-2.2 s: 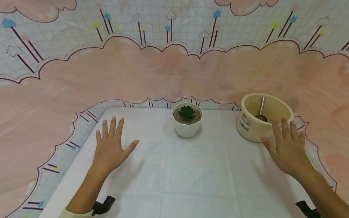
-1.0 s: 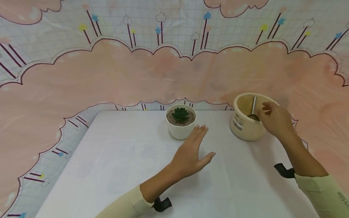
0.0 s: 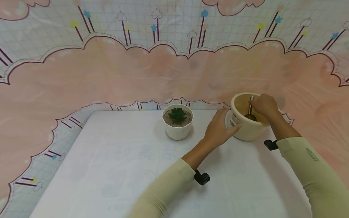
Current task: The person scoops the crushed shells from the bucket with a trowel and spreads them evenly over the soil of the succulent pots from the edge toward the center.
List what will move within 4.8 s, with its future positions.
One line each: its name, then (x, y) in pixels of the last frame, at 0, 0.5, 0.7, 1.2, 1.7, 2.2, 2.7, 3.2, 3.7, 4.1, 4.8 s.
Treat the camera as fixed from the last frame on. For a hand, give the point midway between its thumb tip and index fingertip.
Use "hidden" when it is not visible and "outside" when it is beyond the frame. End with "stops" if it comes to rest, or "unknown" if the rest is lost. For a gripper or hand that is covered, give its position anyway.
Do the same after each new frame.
metal trowel: (250, 113) (250, 112) (250, 112) (251, 113) (256, 106) (258, 108) (258, 109) (251, 109) (247, 111) (248, 114) (248, 114)
left hand: (231, 116) (236, 111) stops
right hand: (250, 105) (247, 104) (246, 104) (246, 103) (260, 90) (261, 95) (260, 100) (257, 101) (249, 103) (247, 106) (247, 108)

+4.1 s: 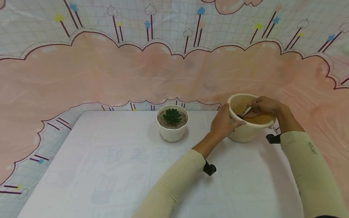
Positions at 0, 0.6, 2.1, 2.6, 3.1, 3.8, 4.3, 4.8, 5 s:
metal trowel: (244, 114) (244, 115) (250, 108) (255, 106) (257, 105) (261, 104) stops
crushed shells: hidden hidden (241, 109) (244, 106) (247, 104) (251, 101) stops
right hand: (242, 107) (243, 108) (260, 101) (266, 101) unknown

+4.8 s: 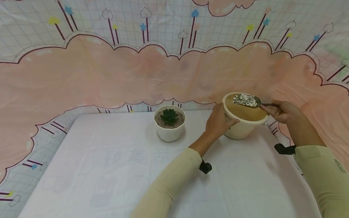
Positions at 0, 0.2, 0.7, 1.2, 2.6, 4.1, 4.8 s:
metal trowel: (255, 102) (254, 100) (233, 97) (206, 102) (200, 115) (200, 112) (199, 110)
crushed shells: (245, 100) (244, 99) (223, 97) (197, 103) (192, 115) (191, 113) (191, 111)
left hand: (228, 110) (224, 110) (204, 104) (176, 105) (157, 119) (158, 121) (161, 121)
right hand: (265, 100) (263, 99) (242, 93) (217, 97) (212, 109) (211, 105) (210, 103)

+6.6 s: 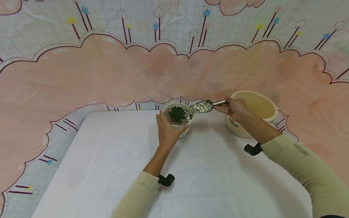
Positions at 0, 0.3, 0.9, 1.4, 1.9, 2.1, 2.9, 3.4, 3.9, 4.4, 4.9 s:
crushed shells: (199, 109) (199, 108) (197, 109) (198, 109) (198, 109) (198, 109) (198, 111) (196, 110) (194, 111) (193, 112) (190, 115)

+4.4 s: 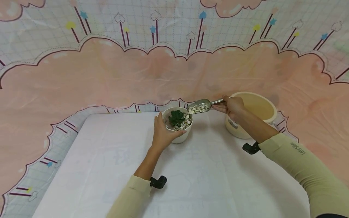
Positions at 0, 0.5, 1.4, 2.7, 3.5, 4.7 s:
crushed shells: (193, 114) (189, 118) (188, 121) (184, 124) stops

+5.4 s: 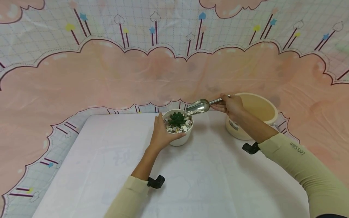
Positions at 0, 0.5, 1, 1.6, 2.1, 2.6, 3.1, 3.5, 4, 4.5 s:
metal trowel: (203, 105) (206, 107) (208, 108) (209, 108) (202, 107) (208, 103) (241, 91) (261, 96) (257, 105) (254, 106)
left hand: (169, 122) (170, 122) (169, 122) (169, 122) (169, 122) (170, 119) (193, 109) (219, 110) (232, 112) (235, 111)
right hand: (216, 95) (217, 97) (220, 97) (220, 98) (214, 96) (222, 93) (259, 82) (276, 85) (264, 91) (252, 95)

